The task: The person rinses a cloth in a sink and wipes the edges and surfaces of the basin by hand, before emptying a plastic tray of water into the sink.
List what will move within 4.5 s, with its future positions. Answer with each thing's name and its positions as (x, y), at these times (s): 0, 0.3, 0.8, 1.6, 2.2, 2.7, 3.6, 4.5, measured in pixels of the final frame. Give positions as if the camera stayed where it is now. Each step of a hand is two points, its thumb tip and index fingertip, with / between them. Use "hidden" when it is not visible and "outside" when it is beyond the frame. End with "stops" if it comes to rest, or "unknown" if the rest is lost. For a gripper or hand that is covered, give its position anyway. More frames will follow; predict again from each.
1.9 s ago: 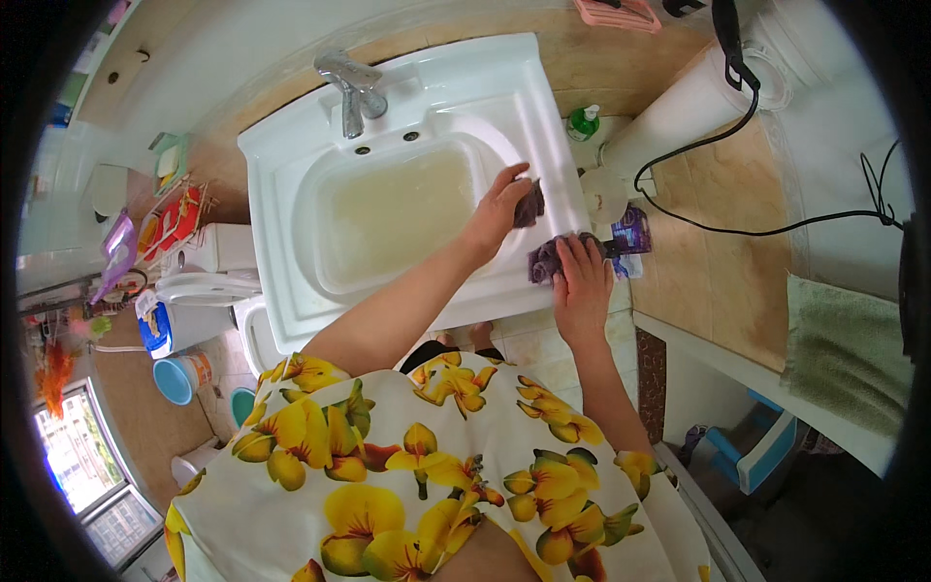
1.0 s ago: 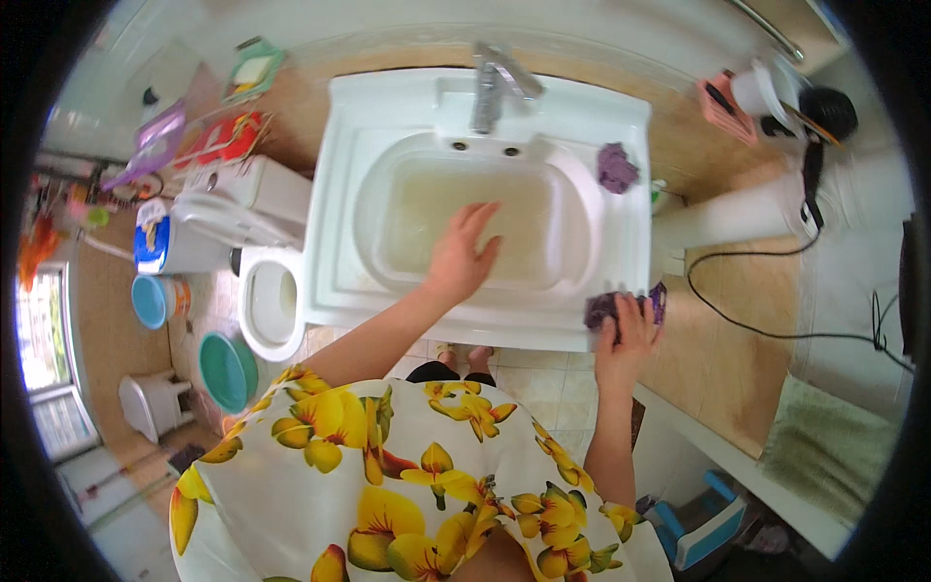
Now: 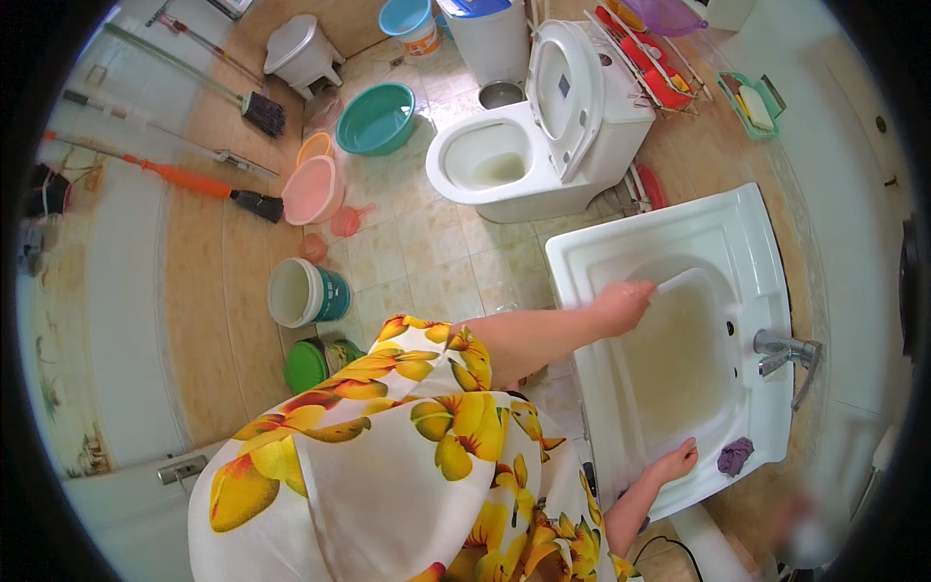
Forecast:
white rectangular plastic tray: (673, 364) (680, 367) (635, 341) (420, 235) (341, 191) (321, 176) (292, 191) (273, 213)
left hand: (645, 305)/(647, 294) (642, 306)/(647, 289) (554, 286)/(559, 262) (319, 234)/(318, 215) (280, 235)/(275, 226) (277, 231)/(272, 228) (261, 237)/(258, 241) (270, 264)/(267, 267)
right hand: (691, 440)/(685, 442) (709, 447)/(701, 448) (707, 422)/(699, 424) (557, 259)/(557, 263) (431, 161)/(437, 165) (386, 126)/(393, 130) (337, 135)/(343, 138) (291, 158)/(296, 156)

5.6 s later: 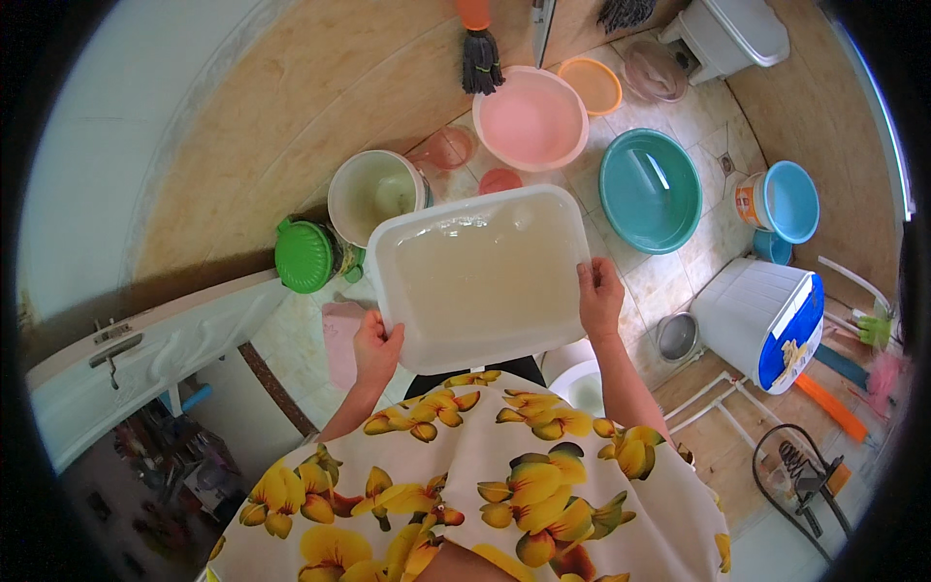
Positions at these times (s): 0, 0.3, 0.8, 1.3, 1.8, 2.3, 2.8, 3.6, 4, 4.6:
white rectangular plastic tray: (482, 278) (454, 287) (385, 298) (339, 291) (329, 283) (322, 247) (341, 235) (397, 242) (393, 231) (415, 237)
left hand: (400, 325)/(394, 321) (389, 345)/(382, 343) (350, 365)/(345, 366) (293, 333)/(291, 334) (274, 318)/(274, 321) (292, 314)/(292, 313) (296, 300)/(294, 293) (342, 300)/(337, 292) (339, 288)/(333, 280) (369, 298)/(360, 286)
right hand: (581, 268)/(588, 268) (550, 259)/(557, 258) (450, 245)/(458, 242) (397, 244)/(407, 244) (389, 244)/(400, 244) (370, 196)/(378, 193) (411, 189)/(419, 186) (476, 208)/(484, 211) (475, 195)/(483, 196) (490, 195)/(498, 200)

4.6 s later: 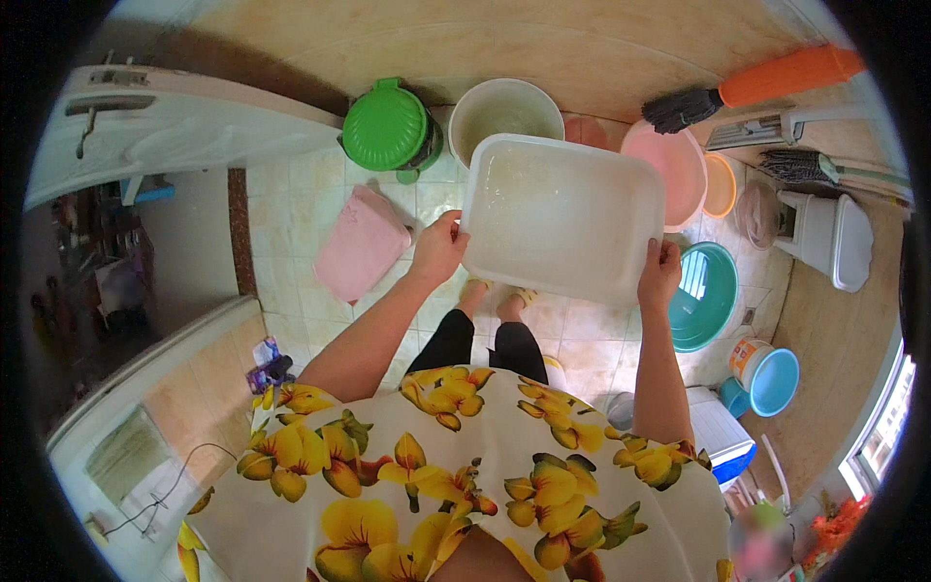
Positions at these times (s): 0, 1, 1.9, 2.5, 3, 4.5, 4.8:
white rectangular plastic tray: (563, 218) (562, 106) (588, 255) (605, 449) (475, 527) (405, 546) (403, 546)
left hand: (465, 236)/(460, 215) (494, 177)/(504, 176) (480, 215)/(480, 197) (621, 341)/(633, 338) (526, 486)/(543, 482) (442, 563)/(452, 556) (445, 557)/(452, 554)
right hand: (654, 241)/(653, 247) outside (667, 302)/(670, 287) (561, 515)/(576, 518) (403, 542)/(410, 548) (348, 522)/(349, 518) (345, 528)/(345, 523)

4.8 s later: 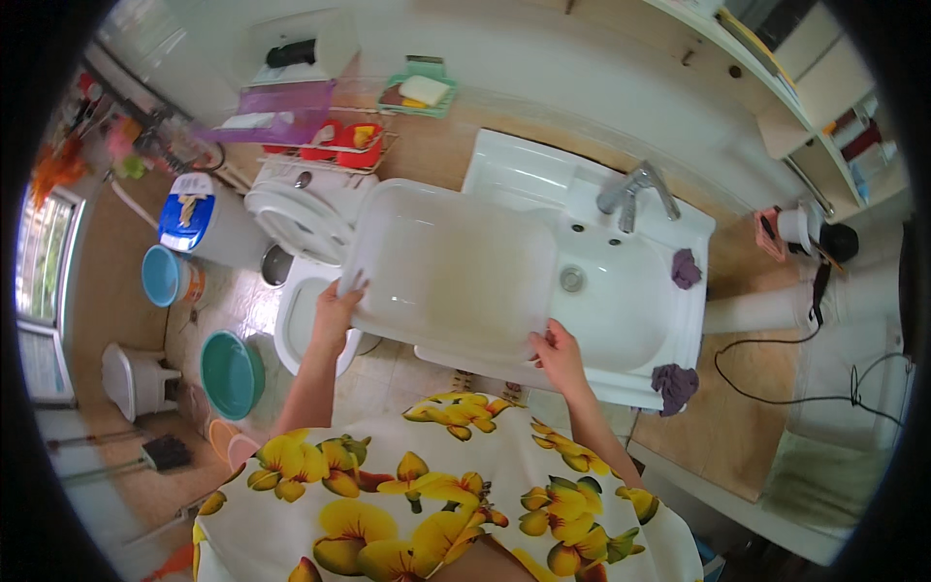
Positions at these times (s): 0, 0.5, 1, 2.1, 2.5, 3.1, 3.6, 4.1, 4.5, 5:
larger purple cloth: (673, 386) (673, 386) (673, 386) (669, 378) (664, 382) (661, 385) (660, 384) (649, 371) (633, 345) (740, 523)
white rectangular plastic tray: (451, 272) (496, 279) (579, 297) (588, 301) stops
left hand: (361, 291)/(362, 274) (410, 296)/(410, 281) (504, 302)/(498, 295) (634, 380)/(652, 346) (641, 391)/(669, 366) (655, 381)/(665, 369) (663, 383)/(664, 363) (650, 373)/(665, 352) (635, 358)/(642, 337) (753, 514)/(748, 510)
right hand: (530, 337)/(534, 334) (574, 345)/(581, 328) (625, 386)/(642, 370) (669, 392)/(684, 379) (663, 399)/(671, 380) (669, 474)/(676, 463) (678, 495)/(680, 489) (676, 515)/(677, 509) (691, 532)/(691, 525) (684, 554)/(685, 546)

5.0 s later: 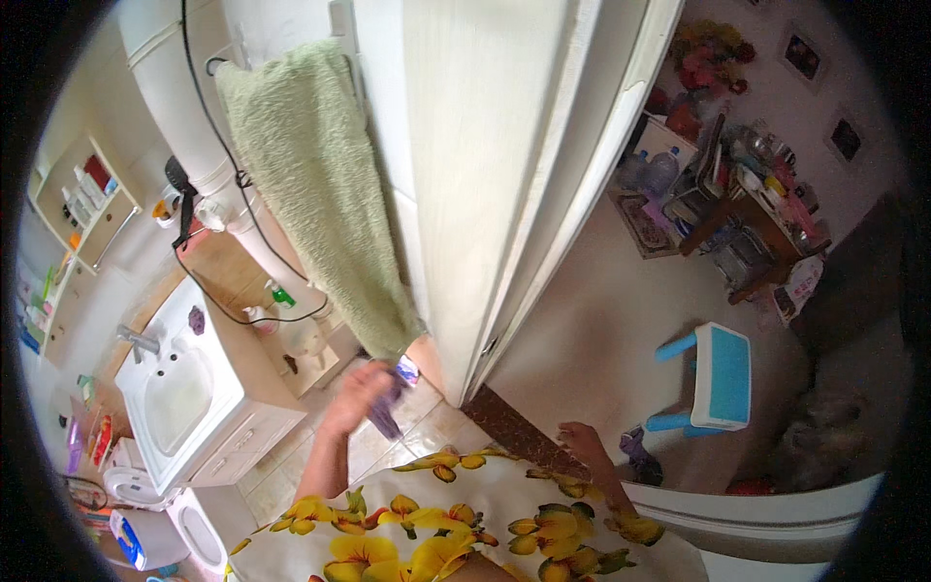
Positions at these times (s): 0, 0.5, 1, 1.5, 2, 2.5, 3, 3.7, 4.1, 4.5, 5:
larger purple cloth: (386, 403) (595, 343) (719, 278) (749, 273) (724, 251) (752, 250) (754, 231) (737, 184) (696, 137) (648, 92) (594, 63)
left hand: (388, 376)/(394, 376) (582, 343)/(584, 317) (678, 251)/(672, 251) (722, 280)/(719, 268) (717, 234)/(720, 232) (737, 242)/(747, 241) (746, 239)/(742, 243) (710, 184)/(708, 185) (680, 117)/(679, 120) (644, 84)/(643, 85) (587, 69)/(583, 71)
right hand: (560, 433)/(560, 423) (624, 331)/(615, 328) (756, 277)/(748, 272) (785, 278)/(778, 273) (733, 260)/(724, 260) (757, 257)/(754, 255) (764, 228)/(764, 225) (752, 182)/(750, 184) (709, 151)/(704, 149) (653, 100)/(648, 94) (597, 61)/(596, 62)

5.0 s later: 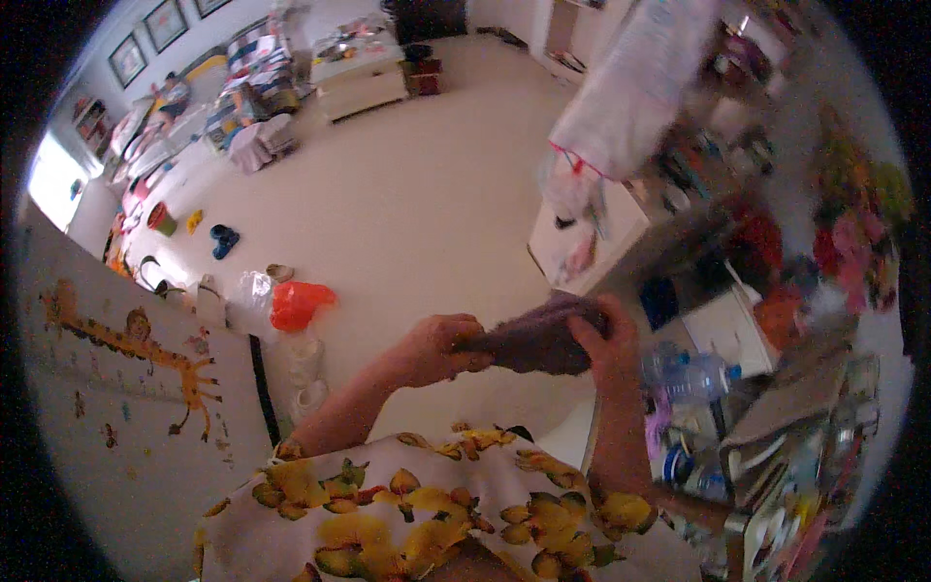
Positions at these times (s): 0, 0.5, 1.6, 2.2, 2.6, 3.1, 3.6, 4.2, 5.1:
larger purple cloth: (541, 338) (463, 141) (496, 24) (506, 21) (521, 33) (509, 48) (507, 55) (532, 34) (542, 13)
left hand: (488, 365)/(481, 354) (432, 101)/(436, 108) (466, 12)/(467, 13) (485, 7)/(488, 8) (510, 21)/(516, 23) (503, 42)/(516, 45) (502, 43)/(511, 44) (523, 24)/(527, 26) (530, 2)/(531, 5)
right hand: (565, 328)/(572, 317) (512, 179)/(511, 174) (533, 30)/(531, 34) (542, 31)/(543, 36) (534, 45)/(537, 47) (509, 51)/(512, 55) (498, 65)/(508, 68) (543, 41)/(548, 42) (550, 16)/(550, 18)

